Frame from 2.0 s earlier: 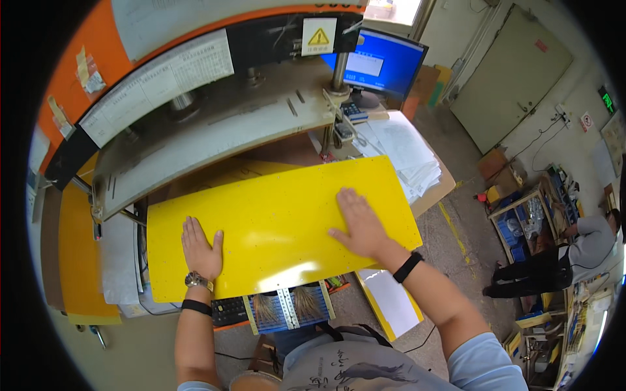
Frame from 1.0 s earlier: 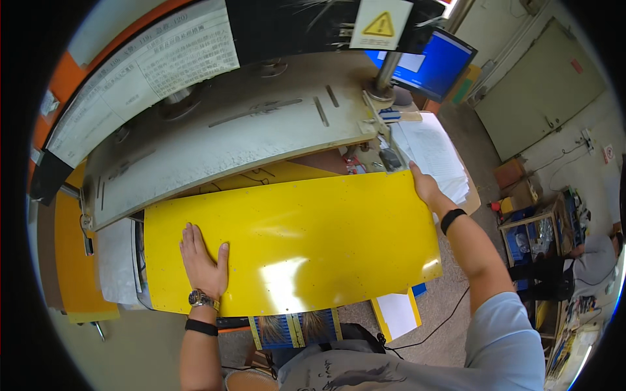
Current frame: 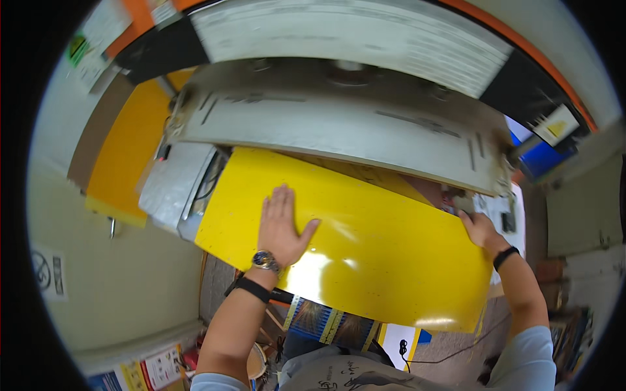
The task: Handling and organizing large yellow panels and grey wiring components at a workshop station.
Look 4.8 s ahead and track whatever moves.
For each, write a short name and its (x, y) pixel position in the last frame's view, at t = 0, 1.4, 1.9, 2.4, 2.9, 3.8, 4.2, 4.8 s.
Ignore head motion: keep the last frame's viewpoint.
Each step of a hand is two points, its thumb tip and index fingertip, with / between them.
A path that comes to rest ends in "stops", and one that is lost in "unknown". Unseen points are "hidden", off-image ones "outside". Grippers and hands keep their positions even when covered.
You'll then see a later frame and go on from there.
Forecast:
yellow layered panel fixture with wiring and blue connectors: (352, 244) (381, 254) (358, 244) (365, 245) (356, 245) (330, 240) (316, 233) (313, 226)
left hand: (313, 222)/(289, 190) (293, 211)/(277, 186) (195, 200)/(197, 217) (200, 201)/(201, 220) (198, 200)/(199, 217) (199, 210)/(218, 229) (208, 225)/(228, 231) (209, 224)/(225, 233)
right hand: (460, 211)/(468, 224) (483, 278)/(470, 285) (483, 298)/(461, 307) (484, 299)/(472, 306) (462, 282)/(487, 262) (381, 294)/(402, 270) (319, 269)/(342, 240) (321, 268)/(342, 240)

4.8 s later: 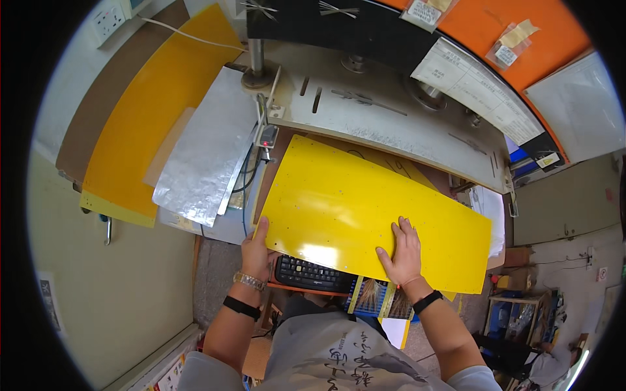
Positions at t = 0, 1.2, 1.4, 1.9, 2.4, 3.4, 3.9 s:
yellow layered panel fixture with wiring and blue connectors: (377, 215) (387, 220) (388, 228) (407, 235) (411, 234) (429, 241) (434, 247)
left hand: (263, 218)/(272, 227) (269, 220)/(279, 224) (252, 221)/(267, 228) (233, 210)/(249, 220) (242, 213)/(252, 217) (234, 174)/(241, 190) (223, 167)/(232, 186)
right hand: (379, 251)/(395, 226) (278, 219)/(292, 184) (331, 221)/(345, 190) (480, 291)/(470, 294) (480, 278)/(461, 279) (496, 283)/(481, 285) (503, 304)/(489, 309)

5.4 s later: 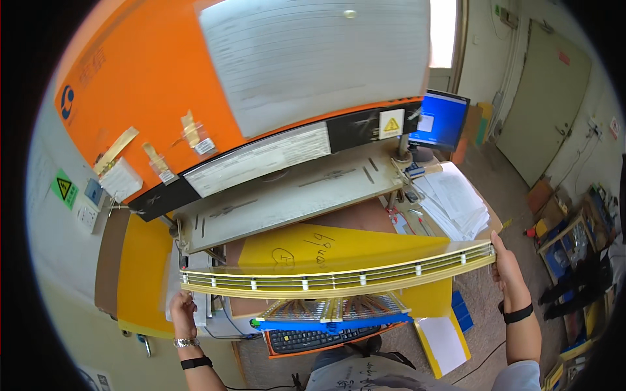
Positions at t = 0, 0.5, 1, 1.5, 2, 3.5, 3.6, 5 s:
yellow layered panel fixture with wiring and blue connectors: (337, 279) (318, 285) (343, 287) (355, 293) (366, 282) (474, 379) (478, 378) (458, 389)
left hand: (181, 294)/(185, 300) (190, 282)/(204, 273) (203, 276)/(205, 279) (203, 276)/(203, 277) (210, 248)/(213, 252) (399, 291)/(405, 292) (410, 294)/(417, 295) (476, 312)/(469, 316)
right hand: (495, 232)/(493, 258) (499, 233)/(497, 259) (510, 251)/(494, 268) (501, 244)/(475, 235) (493, 240)/(471, 243) outside outside outside

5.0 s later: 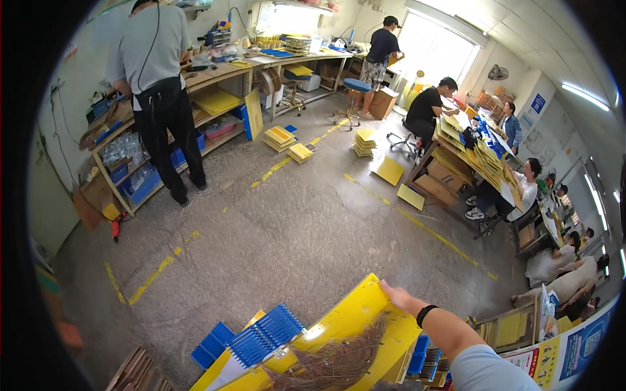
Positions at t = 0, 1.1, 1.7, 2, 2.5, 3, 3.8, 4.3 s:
yellow layered panel fixture with wiring and blue connectors: (318, 357) (286, 370) (268, 381) stops
left hand: (196, 381)/(208, 379) outside outside outside outside outside stops
right hand: (382, 283)/(384, 294) (323, 326)/(327, 316) (322, 320)/(318, 315) (314, 317)/(311, 313) (312, 318)/(308, 313) (310, 318)/(307, 315) (307, 318)/(307, 315) (313, 315)/(311, 311)

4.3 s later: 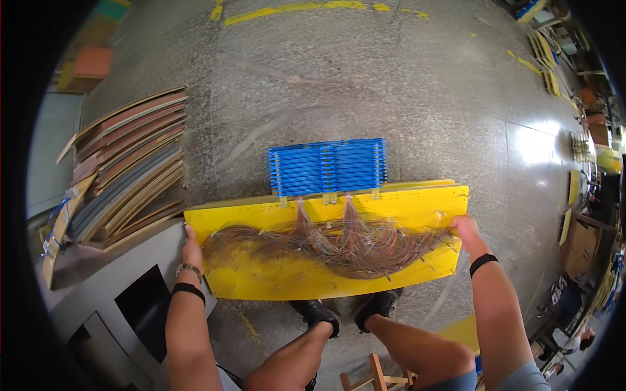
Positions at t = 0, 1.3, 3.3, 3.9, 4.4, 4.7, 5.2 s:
yellow layered panel fixture with wiring and blue connectors: (330, 246) (330, 249) (291, 173) stops
left hand: (187, 225)/(198, 234) (193, 228)/(201, 242) outside outside outside unknown
right hand: (454, 224)/(452, 214) (454, 222)/(453, 217) outside unknown

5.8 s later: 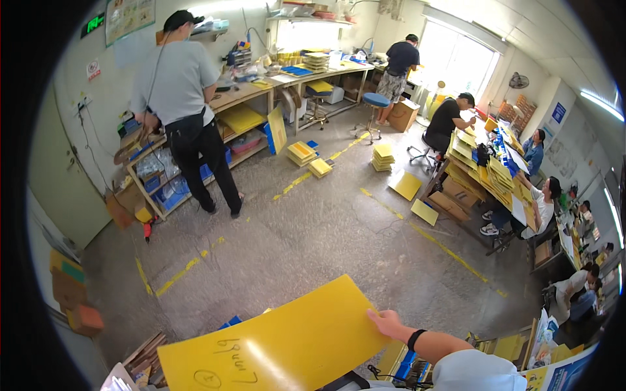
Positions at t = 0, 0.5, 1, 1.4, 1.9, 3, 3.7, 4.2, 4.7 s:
thin yellow sheet with handwritten marking: (279, 350) (277, 350) (245, 355) (243, 357) (255, 358) (248, 358) stops
left hand: outside (256, 385)/(273, 383) (238, 390)/(253, 387) outside/(248, 388) outside/(255, 390) outside outside outside outside
right hand: (369, 312)/(376, 325) (384, 310)/(387, 324) (310, 315)/(322, 322) (290, 318)/(299, 324) (295, 323)/(303, 325) (297, 335)/(303, 331) (340, 340)/(345, 341) (300, 321)/(304, 323) (321, 333)/(326, 332)

